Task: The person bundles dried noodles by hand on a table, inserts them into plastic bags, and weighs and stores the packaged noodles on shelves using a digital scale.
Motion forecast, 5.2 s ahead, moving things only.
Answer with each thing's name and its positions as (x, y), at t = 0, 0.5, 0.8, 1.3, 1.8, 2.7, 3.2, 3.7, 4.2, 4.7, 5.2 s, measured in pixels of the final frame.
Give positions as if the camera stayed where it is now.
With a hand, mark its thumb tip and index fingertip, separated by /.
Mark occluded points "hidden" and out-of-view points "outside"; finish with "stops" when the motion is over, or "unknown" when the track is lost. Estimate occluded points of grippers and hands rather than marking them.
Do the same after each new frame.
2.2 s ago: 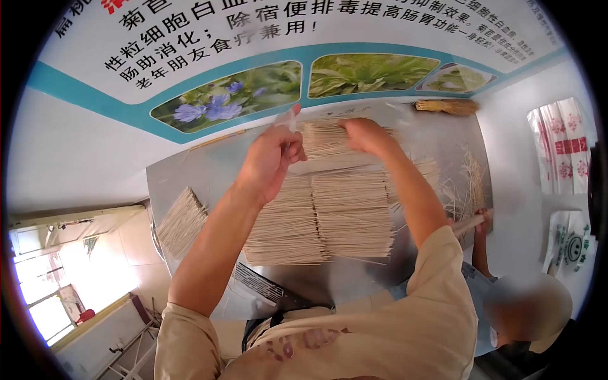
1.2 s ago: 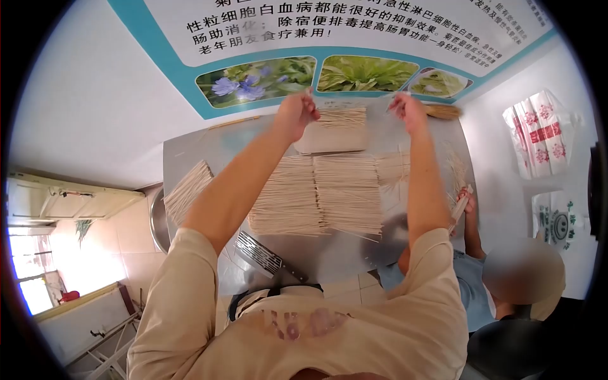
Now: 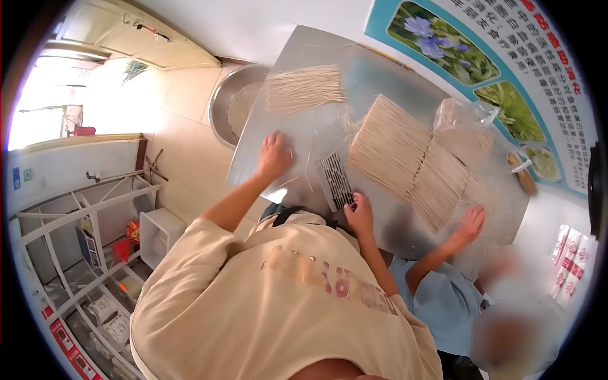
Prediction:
cleaver with patterned blade: (337, 185) (339, 196) (334, 197) (311, 149) (314, 146) (310, 121) (318, 121) (325, 173) (314, 159) stops
bundle of dried noodles: (304, 88) (306, 86) (310, 86) (307, 87) (308, 87) (308, 84) (311, 107) (304, 94) (308, 129) (324, 109) (330, 130)
left hand: (291, 155)/(287, 137) (298, 108)/(293, 78) (298, 104)/(297, 67) (298, 101)/(299, 66) (300, 103)/(300, 69) (298, 89)/(299, 77) (300, 108)/(305, 93) (302, 99)/(309, 100) (298, 128)/(307, 148) (327, 113)/(325, 82) (328, 144)/(333, 139)
right hand: (348, 205)/(355, 194) (346, 221)/(354, 213) (338, 227)/(345, 219) (315, 173)/(321, 169) (316, 171)/(322, 166) (313, 139)/(317, 137) (323, 136)/(327, 131) (341, 187)/(343, 181) (305, 112)/(302, 107) (311, 115)/(315, 102) (339, 120)/(326, 121)

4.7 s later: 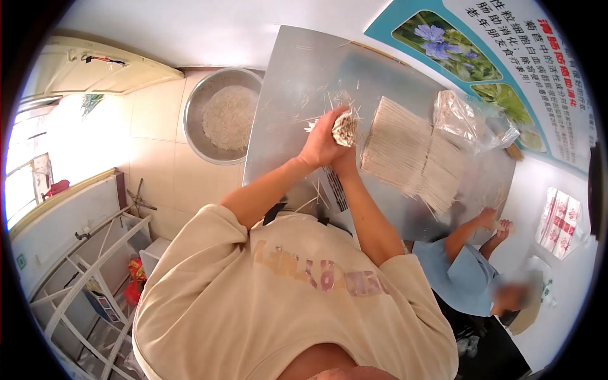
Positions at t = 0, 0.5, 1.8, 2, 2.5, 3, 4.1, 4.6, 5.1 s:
bundle of dried noodles: (339, 129) (349, 152) (344, 121) (349, 125) (349, 136) (340, 98) (345, 111) (392, 101) (382, 133)
left hand: (355, 144)/(348, 108) (364, 180)/(370, 176) (354, 132)/(354, 123) (365, 137)/(368, 126) (348, 162)/(357, 162) (351, 121)/(352, 89) (352, 131)/(364, 99) (367, 81)/(354, 58) (368, 179)/(369, 163)
right hand: (328, 140)/(332, 126) (360, 143)/(344, 143) (333, 131)/(343, 105) (361, 137)/(362, 120) (358, 114)/(334, 118) (329, 113)/(328, 100) (331, 124)/(334, 105) (392, 85)/(392, 68) (420, 111)/(392, 102)

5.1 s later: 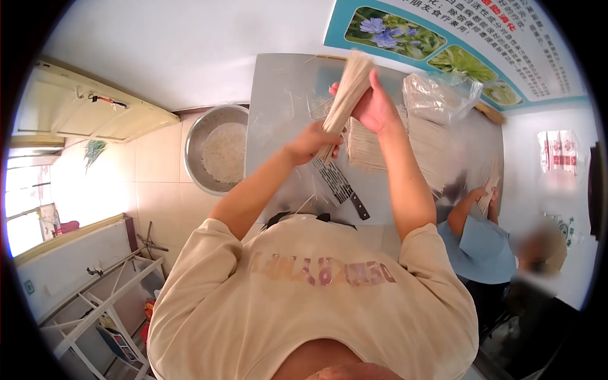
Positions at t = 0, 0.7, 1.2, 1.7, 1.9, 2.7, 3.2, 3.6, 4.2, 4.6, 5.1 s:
bundle of dried noodles: (345, 103) (325, 175) (340, 155) (346, 139) (344, 167) (341, 173) (341, 163) (336, 173) (348, 182) (374, 198) (442, 160)
left hand: (343, 141)/(344, 133) (319, 197)/(336, 197) (287, 162)/(317, 163) (325, 182)/(320, 170) (332, 196)/(340, 189) (326, 186)/(341, 190) (326, 197)/(339, 195) (326, 195)/(341, 198) (334, 207)/(355, 213) (366, 225)/(370, 223) (398, 155)/(414, 157)
right hand: (368, 76)/(348, 80) (353, 145)/(317, 143) (346, 140)/(344, 129) (372, 137)/(343, 123) (396, 152)/(341, 126) (384, 149)/(344, 132) (380, 152)/(338, 133) (346, 151)/(332, 146) (376, 158)/(341, 147) (380, 186)/(368, 178) (453, 155)/(452, 149)

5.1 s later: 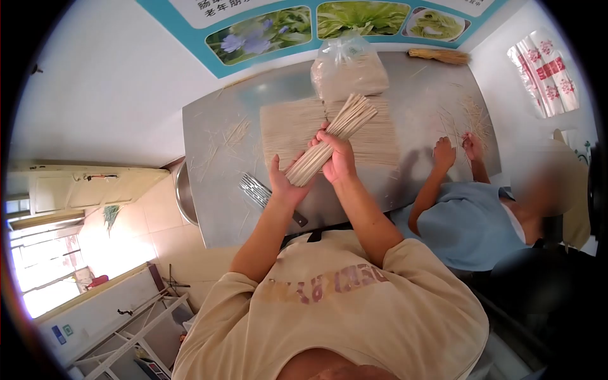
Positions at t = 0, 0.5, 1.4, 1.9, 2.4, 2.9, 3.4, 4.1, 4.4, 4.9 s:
clear plastic bag of noodles: (350, 70) (345, 60) (355, 59) (350, 59) (353, 58) (352, 58) (355, 70) stops
cleaver with patterned blade: (261, 193) (261, 193) (261, 193) (261, 193) (261, 193) (261, 193) (261, 193) (261, 193) (260, 194) (297, 221)
bundle of dried noodles: (331, 141) (406, 50) (404, 37) (352, 42) (355, 63) (353, 68) hidden hidden hidden hidden
left hand: (278, 157)/(303, 151) (340, 66)/(315, 63) (323, 35)/(323, 27) (316, 34)/(324, 30) (318, 32)/(325, 29) (321, 33)/(328, 30) (316, 38)/(323, 38) (243, 229)/(238, 224) (244, 239)/(236, 231) (248, 206)/(243, 192)
right hand: (325, 132)/(327, 124) (395, 41)/(403, 41) (386, 29)/(390, 27) (351, 52)/(348, 43) (358, 72)/(350, 64) (354, 57)/(354, 56) (372, 34)/(371, 36) (272, 189)/(277, 179) (287, 217)/(290, 207) (322, 245)/(325, 234)

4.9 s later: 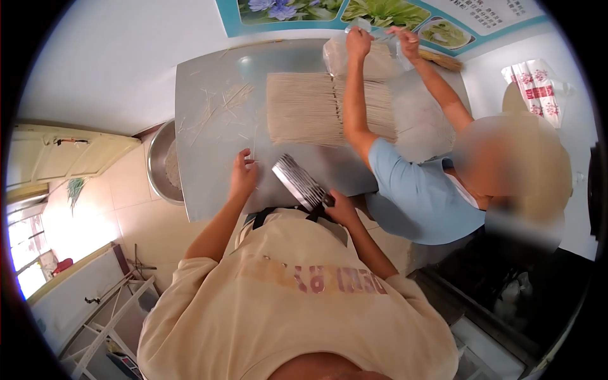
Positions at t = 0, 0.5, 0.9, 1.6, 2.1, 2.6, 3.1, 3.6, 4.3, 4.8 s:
cleaver with patterned blade: (300, 184) (329, 187) (315, 138) (319, 143) stops
bundle of dried noodles: hidden hidden (299, 109) (286, 106) (299, 132) (300, 137) (292, 128) (293, 149) (286, 136) (279, 144)
left hand: (255, 165)/(249, 151) (294, 148)/(294, 122) (295, 114)/(301, 99) (288, 110)/(290, 106) (286, 123)/(291, 124) (307, 98)/(309, 98) (304, 134)/(291, 110) (310, 158)/(315, 150) (273, 158)/(274, 132) (285, 154)/(291, 129)
right hand: (326, 208)/(328, 197) (340, 205)/(339, 211) (326, 148)/(321, 155) (312, 114)/(300, 117) (306, 116)/(305, 118) (302, 123)/(300, 122) (282, 133)/(285, 119) (317, 145)/(311, 144) (277, 135)/(275, 130) (278, 151)/(275, 141)

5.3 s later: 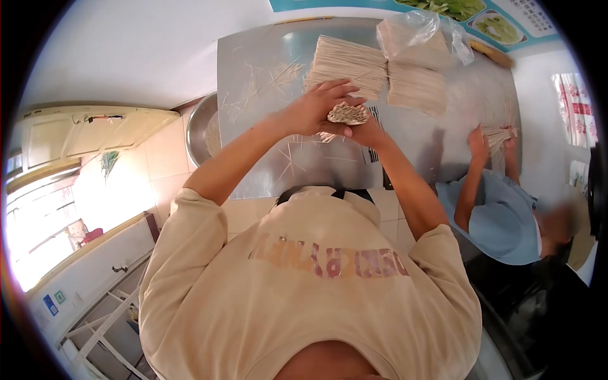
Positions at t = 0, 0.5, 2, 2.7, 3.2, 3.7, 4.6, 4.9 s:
bundle of dried noodles: (345, 117) (352, 74) (346, 114) (327, 130) (341, 125) (393, 93) (484, 13) (450, 5)
left hand: (347, 136)/(365, 101) (346, 128)/(331, 85) (291, 121)/(317, 121) (321, 162)/(337, 157) (331, 162)/(344, 158) (335, 98)/(361, 102) (425, 6)/(430, 8) (426, 5)/(423, 4)
right hand: (331, 129)/(328, 109) (342, 65)/(342, 59) (351, 98)/(353, 88) (377, 101)/(322, 97) (361, 110)/(330, 103) (394, 84)/(395, 77) (469, 6)/(473, 3) (436, 6)/(436, 2)

